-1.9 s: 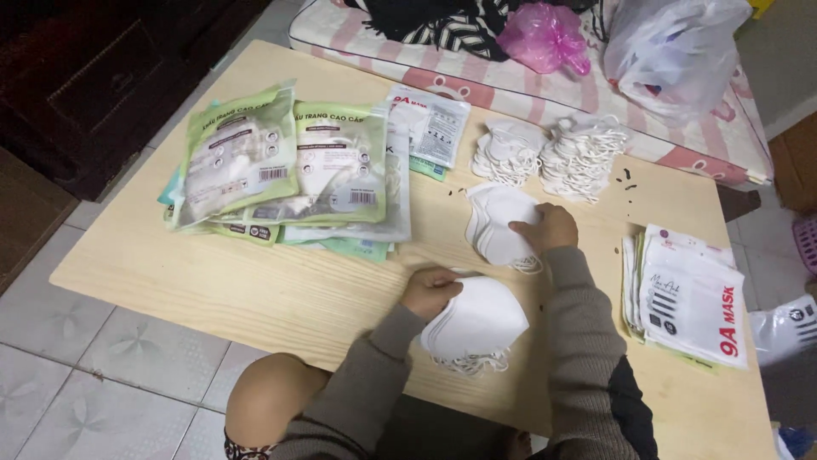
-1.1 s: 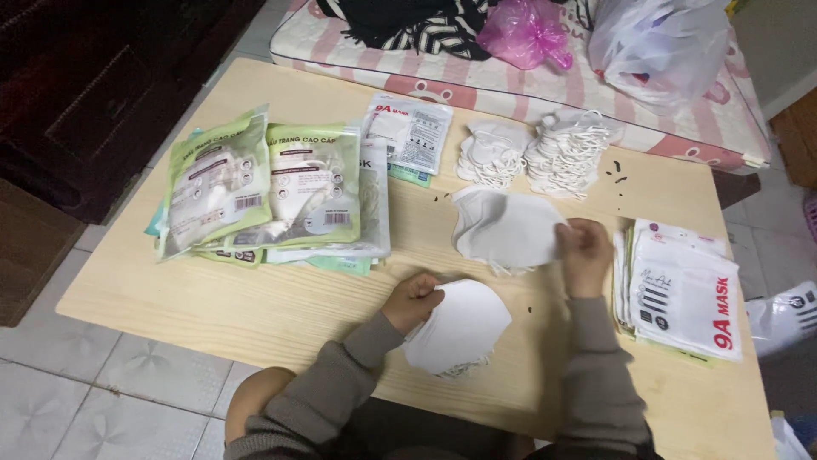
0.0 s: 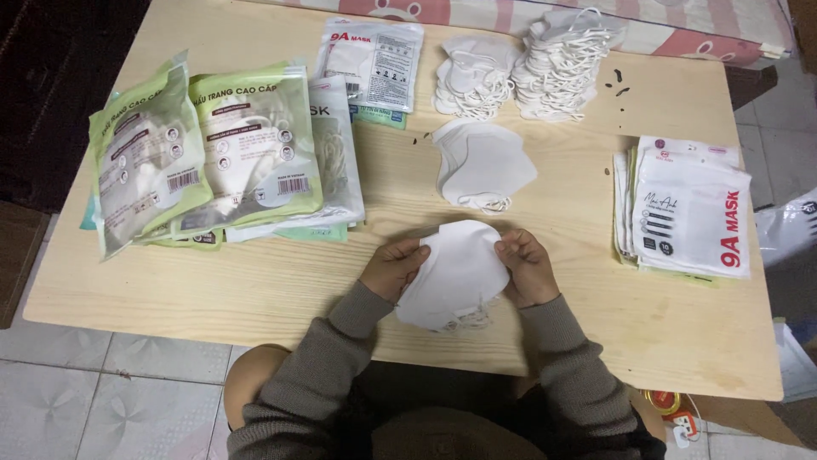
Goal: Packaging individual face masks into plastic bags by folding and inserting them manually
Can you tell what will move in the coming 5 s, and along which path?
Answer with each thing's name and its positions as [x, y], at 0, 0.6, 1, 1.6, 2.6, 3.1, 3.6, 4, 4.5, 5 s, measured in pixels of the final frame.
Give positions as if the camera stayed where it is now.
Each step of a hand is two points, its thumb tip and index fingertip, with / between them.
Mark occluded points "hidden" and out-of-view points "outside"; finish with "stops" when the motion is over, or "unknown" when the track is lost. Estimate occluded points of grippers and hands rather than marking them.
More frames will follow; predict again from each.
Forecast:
stack of white face masks: [449, 279] [449, 278] [452, 279] [452, 282] [454, 282] [458, 280] [452, 285] [447, 289] [440, 286] [455, 300]
white folded face mask: [493, 162] [493, 162] [493, 162] [493, 162] [510, 188] [468, 276] hidden hidden hidden hidden
right hand: [498, 243]/[502, 240] [514, 241]/[517, 238] [493, 250]/[495, 244] [478, 248]/[481, 241] [539, 180]/[546, 177] [493, 261]/[497, 253] [478, 276]/[490, 251] [462, 268]/[468, 240] [461, 265]/[471, 256] [479, 272]/[486, 253]

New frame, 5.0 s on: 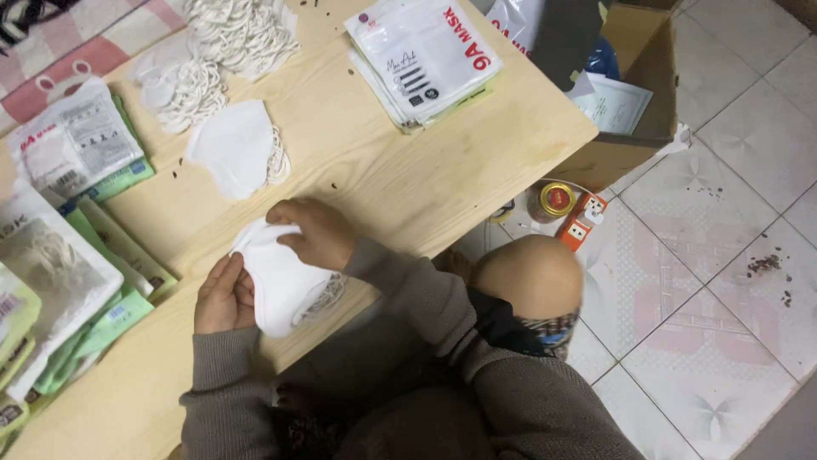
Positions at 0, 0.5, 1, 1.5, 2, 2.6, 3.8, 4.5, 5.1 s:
stack of white face masks: [288, 277] [281, 281] [293, 274] [295, 270] [276, 261] [275, 275] [294, 272] [268, 277] [265, 276]
white folded face mask: [237, 148] [237, 148] [237, 148] [237, 148] [237, 148] [239, 145] [278, 154] [253, 223] [267, 263]
left hand: [238, 258]/[243, 258] [250, 260]/[253, 260] [246, 254]/[250, 248] [248, 248]/[267, 237] [247, 254]/[241, 230] [238, 265]/[177, 236] [264, 260]/[268, 242] [198, 248]/[236, 245] [226, 248]/[241, 263]
right hand: [281, 240]/[269, 221] [280, 249]/[271, 234] [287, 231]/[282, 216] [286, 225]/[284, 209] [266, 230]/[264, 190] [257, 141]/[257, 125] [298, 125]/[291, 106] [273, 190]/[271, 187] [291, 145]/[290, 144]

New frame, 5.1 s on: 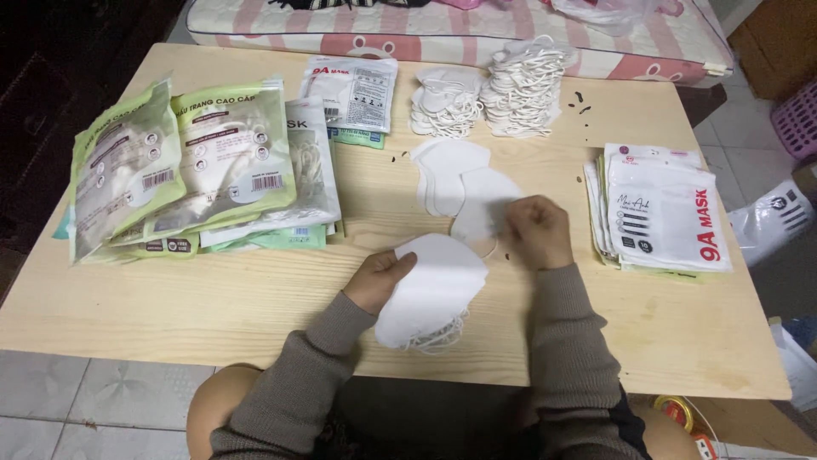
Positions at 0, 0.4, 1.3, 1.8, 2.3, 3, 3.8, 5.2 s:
stack of white face masks: [429, 294] [434, 298] [424, 300] [421, 300] [422, 301] [463, 233] [455, 195] [449, 184]
small stack of white face masks: hidden hidden hidden hidden hidden [397, 249] [436, 290] [424, 274]
white folded face mask: [485, 204] [476, 205] [470, 262] [453, 274] [428, 262] hidden hidden hidden
left hand: [421, 250]/[418, 269] [426, 268]/[433, 275] [418, 248]/[431, 255] [420, 249]/[433, 251] [404, 246]/[418, 247] [361, 224]/[375, 225] [423, 265]/[429, 268] [402, 248]/[408, 246]
right hand: [512, 208]/[511, 206] [479, 193]/[507, 156] [479, 236]/[475, 232] [462, 242]/[463, 239] [468, 219]/[465, 219] [468, 228]/[484, 196] [482, 196]/[499, 166] [452, 230]/[449, 226]

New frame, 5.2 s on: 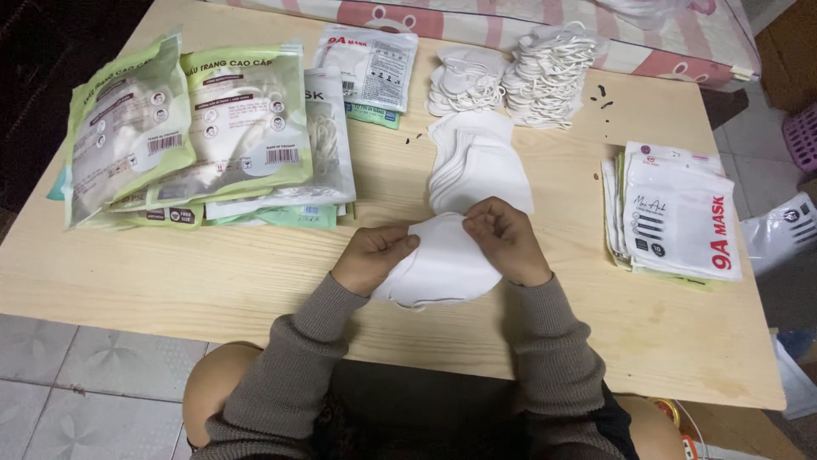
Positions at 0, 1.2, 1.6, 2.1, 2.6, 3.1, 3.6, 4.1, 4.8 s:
small stack of white face masks: [437, 264] [425, 263] [413, 259] [430, 261] [431, 265] [428, 264] [414, 262] [427, 255] [429, 264]
white folded face mask: [492, 179] [492, 185] [479, 245] [435, 261] hidden hidden hidden hidden hidden
white folded face mask: hidden hidden hidden [490, 178] [481, 183] [480, 183] [454, 249] [432, 255] hidden
left hand: [416, 236]/[421, 235] [413, 237]/[418, 238] [403, 229]/[409, 229] [411, 227]/[417, 228] [414, 234]/[418, 233] [412, 235]/[417, 234] [406, 226]/[411, 226] [402, 225]/[408, 222] [410, 237]/[414, 235]
right hand: [469, 222]/[466, 217] [533, 184]/[537, 181] [495, 212]/[502, 203] [460, 230]/[461, 229] [497, 202]/[530, 175] [513, 190]/[520, 189] [475, 214]/[475, 213] [453, 228]/[455, 231] [499, 201]/[535, 175]

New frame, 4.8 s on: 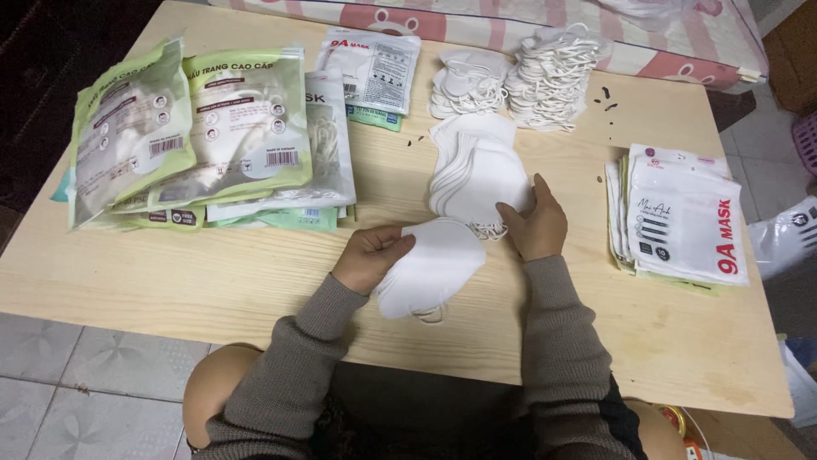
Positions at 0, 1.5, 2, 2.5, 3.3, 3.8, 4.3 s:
white folded face mask: [488, 184] [444, 245] [426, 253] [437, 252] hidden hidden hidden
left hand: [412, 240]/[416, 237] [401, 224]/[407, 224] [401, 227]/[407, 227] [404, 224]/[410, 224] [406, 236]/[415, 223] stops
right hand: [501, 204]/[538, 178] [476, 215]/[474, 207] [457, 220]/[463, 206] [470, 222]/[471, 222] [508, 196]/[519, 190] [497, 208]/[539, 178] [527, 195]/[540, 188]

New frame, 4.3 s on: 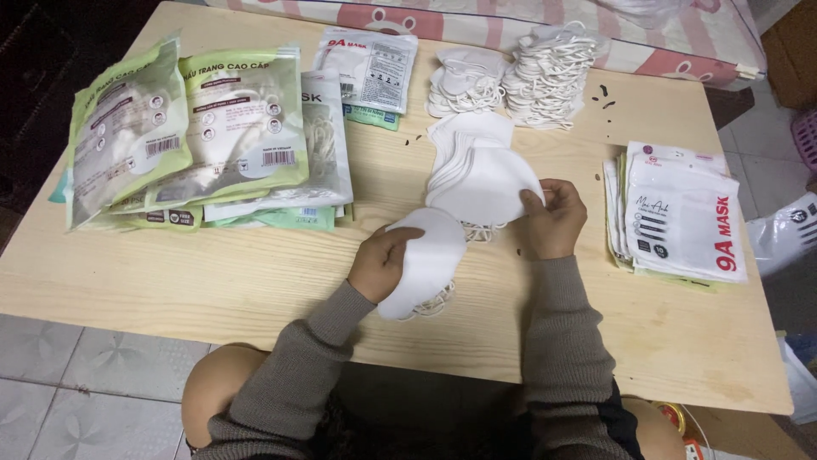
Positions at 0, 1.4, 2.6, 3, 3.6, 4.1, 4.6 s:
small stack of white face masks: [423, 263] [424, 256] [418, 258] [425, 248] [454, 263] [440, 267] [434, 266]
white folded face mask: [488, 187] [427, 257] hidden hidden hidden hidden hidden
white folded face mask: hidden [488, 178] [488, 194] [429, 254] hidden hidden hidden
white folded face mask: hidden hidden hidden [489, 177] [483, 179] [519, 199] [440, 261]
left hand: [401, 239]/[421, 230] [398, 222]/[409, 224] [392, 222]/[406, 224] [399, 214]/[410, 215] [443, 225]/[452, 230] [423, 230]/[431, 234] [408, 231]/[422, 235]
right hand: [525, 192]/[539, 185] [464, 221]/[466, 214] [513, 198]/[521, 180] [451, 239]/[454, 207] [495, 194]/[520, 168] [543, 199]/[554, 174] [454, 260]/[458, 221]

